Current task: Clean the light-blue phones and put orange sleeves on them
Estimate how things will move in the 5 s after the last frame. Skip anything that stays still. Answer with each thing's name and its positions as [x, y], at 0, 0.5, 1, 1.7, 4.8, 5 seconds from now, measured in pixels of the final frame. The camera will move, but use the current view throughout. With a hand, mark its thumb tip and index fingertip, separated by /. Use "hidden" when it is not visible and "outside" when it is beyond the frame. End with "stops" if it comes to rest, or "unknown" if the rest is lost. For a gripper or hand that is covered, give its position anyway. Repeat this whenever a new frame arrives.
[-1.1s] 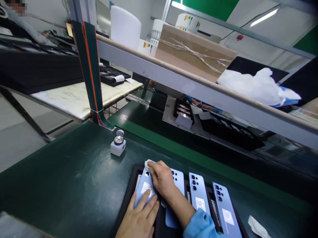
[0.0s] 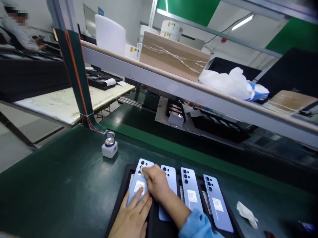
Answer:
white cleaning wipe: [143, 171] [164, 172] [164, 182] [166, 163] [233, 207] [242, 224]
left hand: [136, 222]/[154, 199] [146, 217]/[158, 205] [181, 233]/[179, 231] [182, 232]/[179, 230] unknown
right hand: [149, 173]/[142, 168] [167, 174]/[164, 170] [169, 188]/[160, 184] [168, 168]/[163, 167] [237, 207]/[232, 203] [243, 220]/[238, 217]

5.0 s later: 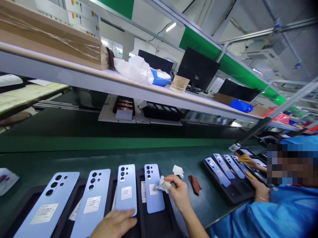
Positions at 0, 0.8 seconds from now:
white cleaning wipe: [162, 185] [148, 168]
right hand: [164, 181]/[162, 180] [151, 169]/[147, 168]

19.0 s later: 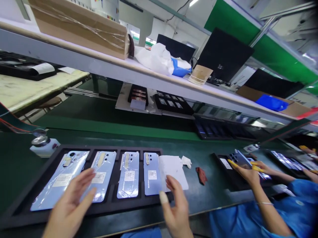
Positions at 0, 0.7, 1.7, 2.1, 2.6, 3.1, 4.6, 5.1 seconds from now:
light-blue phone with protective film: [152, 173] [154, 172] [153, 164] [153, 165] [152, 165] [153, 165] [152, 163] [153, 160]
light-blue phone with protective film: [129, 175] [129, 175] [131, 162] [131, 162] [131, 162] [131, 162] [132, 158] [131, 156]
light-blue phone with protective film: [101, 175] [101, 175] [101, 175] [100, 174] [100, 173] [101, 165] stops
light-blue phone with protective film: [61, 179] [61, 179] [61, 179] [61, 179] [61, 179] [73, 176] [68, 166] [68, 166]
right hand: [166, 194]/[171, 178] [160, 176]/[164, 165] [158, 171]/[161, 158] [158, 173]/[160, 163] [157, 173]/[158, 165] [157, 174]/[156, 168] [151, 172]/[154, 160] [149, 173]/[154, 149]

